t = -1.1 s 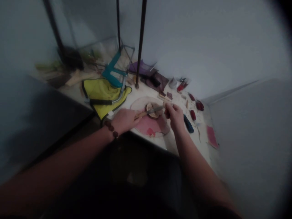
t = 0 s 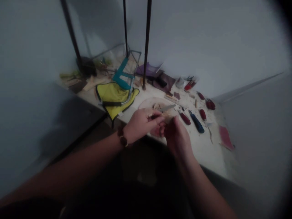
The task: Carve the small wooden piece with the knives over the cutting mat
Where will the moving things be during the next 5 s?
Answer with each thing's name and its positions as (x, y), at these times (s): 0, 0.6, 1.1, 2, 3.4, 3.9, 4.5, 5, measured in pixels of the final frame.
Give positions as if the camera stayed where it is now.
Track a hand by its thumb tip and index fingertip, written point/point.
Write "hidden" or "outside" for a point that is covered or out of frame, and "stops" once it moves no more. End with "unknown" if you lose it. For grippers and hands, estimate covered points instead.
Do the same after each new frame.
long knife with wooden handle: (162, 110) (161, 109) (161, 109) (152, 113) (154, 114) (155, 113) (157, 112) (164, 113)
small pale wooden piece: (168, 119) (167, 117) (167, 119) (160, 109) (163, 109) (167, 107) (176, 109) (174, 123)
left hand: (163, 119)/(163, 117) (161, 118)/(164, 114) (160, 120)/(166, 116) (147, 119)/(151, 111) (148, 119)/(150, 112) unknown
right hand: (175, 115)/(163, 120) (174, 113)/(163, 121) (170, 114)/(166, 129) (163, 108)/(166, 113) (163, 107)/(165, 112) (163, 107)/(165, 112) (180, 105)/(177, 113) (174, 117)/(168, 127)

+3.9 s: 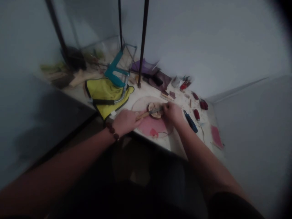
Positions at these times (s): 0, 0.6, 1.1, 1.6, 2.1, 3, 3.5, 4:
long knife with wooden handle: (151, 113) (153, 112) (161, 114) (164, 114) (164, 114) (176, 123) (179, 132) (170, 128)
small pale wooden piece: (163, 106) (173, 109) (171, 125) (152, 117) (140, 114) (133, 110) (149, 111) (160, 112)
right hand: (159, 107)/(160, 111) (177, 105)/(173, 114) (172, 118)/(165, 129) (170, 131)/(162, 141) (161, 126)/(155, 133) (174, 144)/(176, 129) (178, 154)/(178, 143) (174, 152)/(173, 141)

